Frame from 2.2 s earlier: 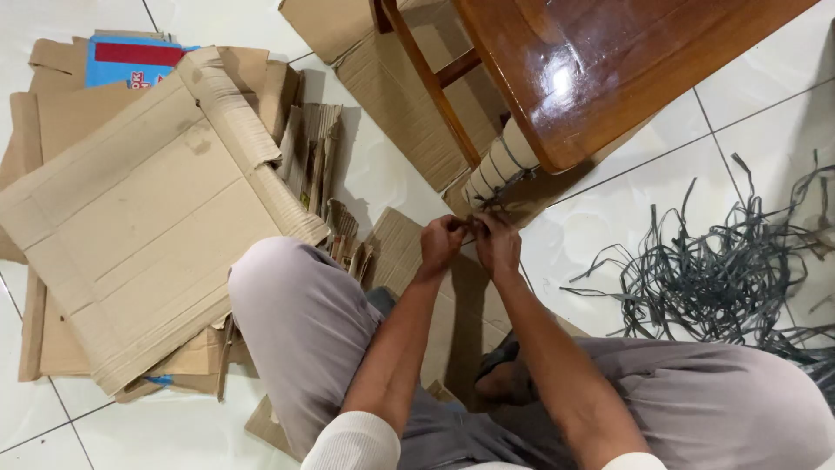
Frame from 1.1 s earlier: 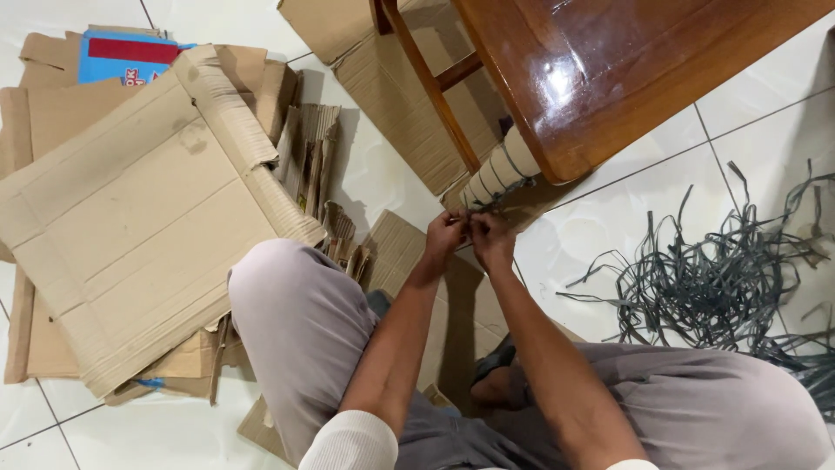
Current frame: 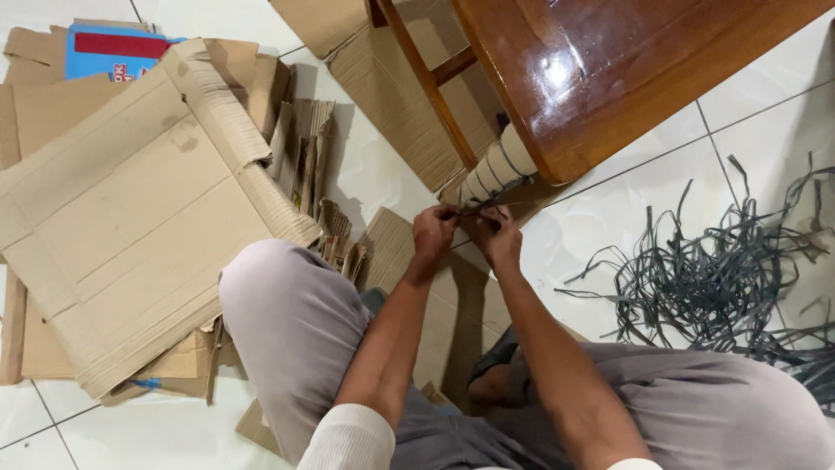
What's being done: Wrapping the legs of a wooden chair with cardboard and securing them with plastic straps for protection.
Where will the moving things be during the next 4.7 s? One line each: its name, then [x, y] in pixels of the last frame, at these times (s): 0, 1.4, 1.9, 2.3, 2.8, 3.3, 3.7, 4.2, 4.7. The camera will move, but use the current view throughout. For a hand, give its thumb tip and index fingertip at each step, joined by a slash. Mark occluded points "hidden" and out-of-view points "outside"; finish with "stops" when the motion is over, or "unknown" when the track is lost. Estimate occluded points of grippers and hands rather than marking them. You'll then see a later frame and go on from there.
right hand: [479, 220]/[483, 213] [474, 218]/[474, 211] [473, 209]/[481, 212] [472, 212]/[479, 209] [473, 215]/[473, 209] [468, 219]/[478, 212] [496, 212]/[490, 212] [500, 209]/[501, 202] [477, 215]/[474, 207]

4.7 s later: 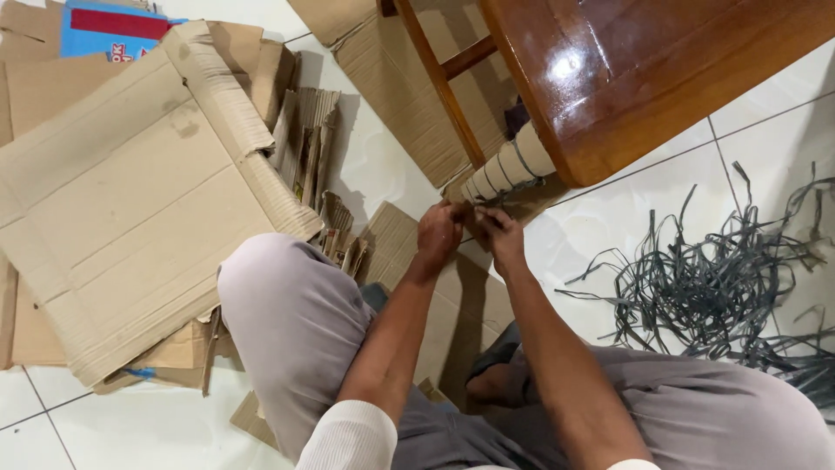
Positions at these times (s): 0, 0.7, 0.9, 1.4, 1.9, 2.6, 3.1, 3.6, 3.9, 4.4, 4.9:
left hand: [457, 218]/[464, 207] [469, 210]/[466, 208] [465, 198]/[462, 200] [472, 200]/[466, 202] [470, 199]/[467, 200] [470, 198]/[466, 200] [469, 198]/[467, 200] [465, 203]/[467, 202] [465, 205]/[468, 198] [463, 198]/[463, 195] [464, 196]/[460, 194]

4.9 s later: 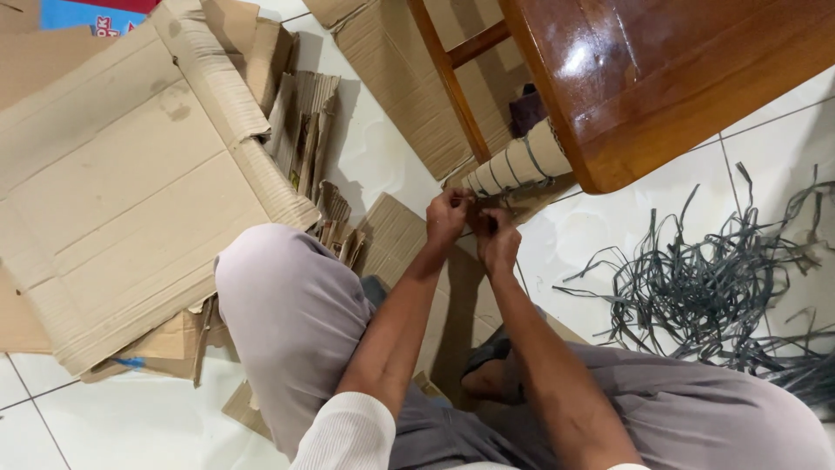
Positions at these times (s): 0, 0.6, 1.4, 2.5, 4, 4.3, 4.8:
glossy wooden chair: [618, 69] [618, 69] [618, 69] [618, 69] [694, 24] [731, 40] [754, 32]
black plastic strap: [474, 201] [477, 205] [479, 204] [481, 206] [613, 250] stops
left hand: [471, 195]/[466, 193] [476, 203]/[473, 206] [480, 199]/[477, 203] [482, 202]/[472, 200] [557, 1]/outside outside outside
right hand: [478, 221]/[485, 211] [478, 218]/[485, 212] [480, 223]/[483, 215] [482, 234]/[483, 220] [827, 136]/outside outside outside

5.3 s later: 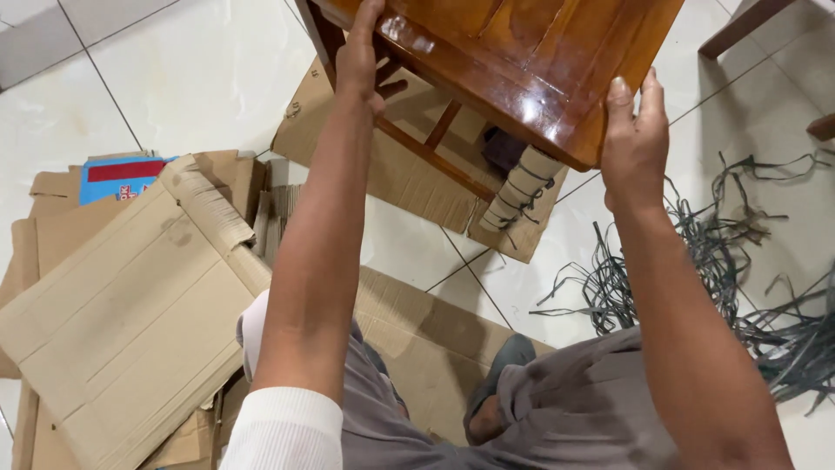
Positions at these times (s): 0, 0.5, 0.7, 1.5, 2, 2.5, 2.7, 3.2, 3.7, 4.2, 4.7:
glossy wooden chair: [509, 59] [508, 62] [505, 63] [483, 84] [480, 105] stops
folded cardboard strip: hidden hidden hidden hidden hidden hidden [308, 316] [334, 320] [341, 318] [351, 326] [373, 285]
left hand: [376, 10]/[381, 19] [385, 12]/[402, 16] [392, 27]/[404, 27] [413, 95]/[422, 95] [391, 174]/[394, 172] [369, 275]/[361, 261] [340, 289]/[334, 274] [325, 286]/[314, 286] [323, 286]/[319, 284] [350, 283]/[349, 274] [311, 274]/[302, 260]
right hand: [623, 94]/[637, 65] [612, 105]/[622, 79] [626, 98]/[627, 73] [656, 118]/[651, 96] [501, 169]/[502, 161] [403, 289]/[392, 275] [415, 305]/[411, 293] [423, 298]/[419, 285] [428, 300]/[420, 289] [383, 308]/[374, 294] [424, 255]/[433, 242]

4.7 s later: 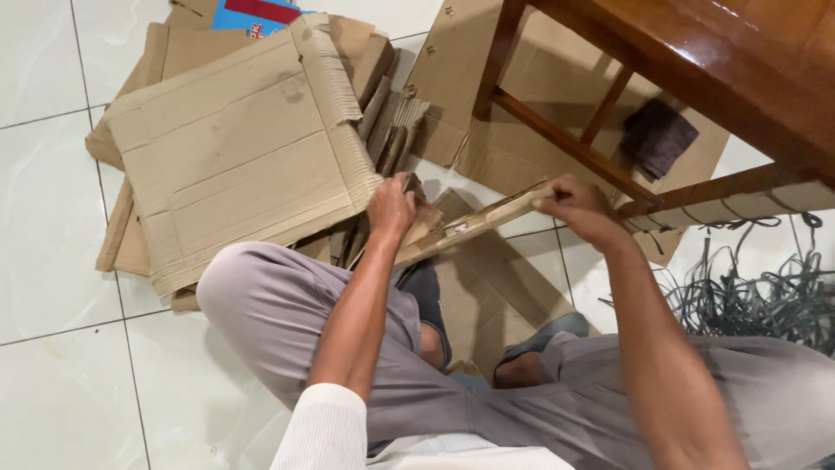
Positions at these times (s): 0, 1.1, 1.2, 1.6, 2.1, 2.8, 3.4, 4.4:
folded cardboard strip: [470, 225] [552, 160] [552, 160] [559, 160] [551, 161] [560, 181] stops
left hand: [407, 194]/[402, 178] [509, 139]/[519, 128] [512, 137]/[520, 126] [517, 137]/[526, 123] [514, 151]/[512, 130] [522, 169]/[515, 155] [524, 184]/[517, 170] [568, 262]/[573, 257]
right hand: [533, 212]/[545, 203] [614, 201]/[612, 201] [610, 202]/[610, 201] [602, 200]/[613, 204] [588, 195]/[600, 168] [598, 209]/[610, 181] [603, 212]/[606, 193] [614, 284]/[619, 278]

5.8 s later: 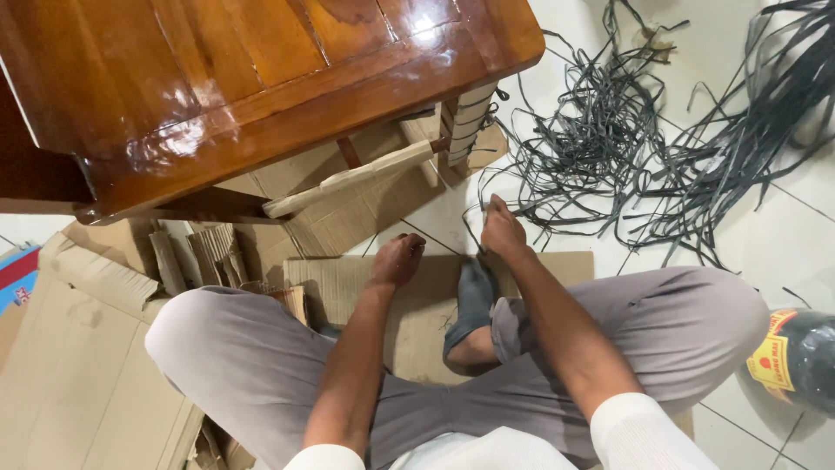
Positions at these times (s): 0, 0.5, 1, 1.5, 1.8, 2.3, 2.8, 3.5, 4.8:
black plastic strap: [485, 191] [440, 200] [390, 204] [381, 217] [375, 209] [402, 205] [528, 180] hidden hidden
black plastic strap: hidden hidden hidden hidden hidden hidden hidden [519, 180] [401, 221]
left hand: [421, 246]/[422, 245] [431, 227]/[430, 222] [382, 194]/[389, 192] [376, 200]/[379, 204] [374, 198]/[377, 198] [366, 201]/[376, 200] [407, 223]/[408, 221] [408, 227]/[408, 225] [384, 198]/[391, 200]
right hand: [489, 221]/[486, 206] [452, 206]/[449, 199] [421, 224]/[423, 224] [395, 217]/[393, 208] [388, 216]/[386, 222] [432, 204]/[443, 211] [532, 184]/[537, 179] [511, 181]/[523, 182] [409, 237]/[405, 235]

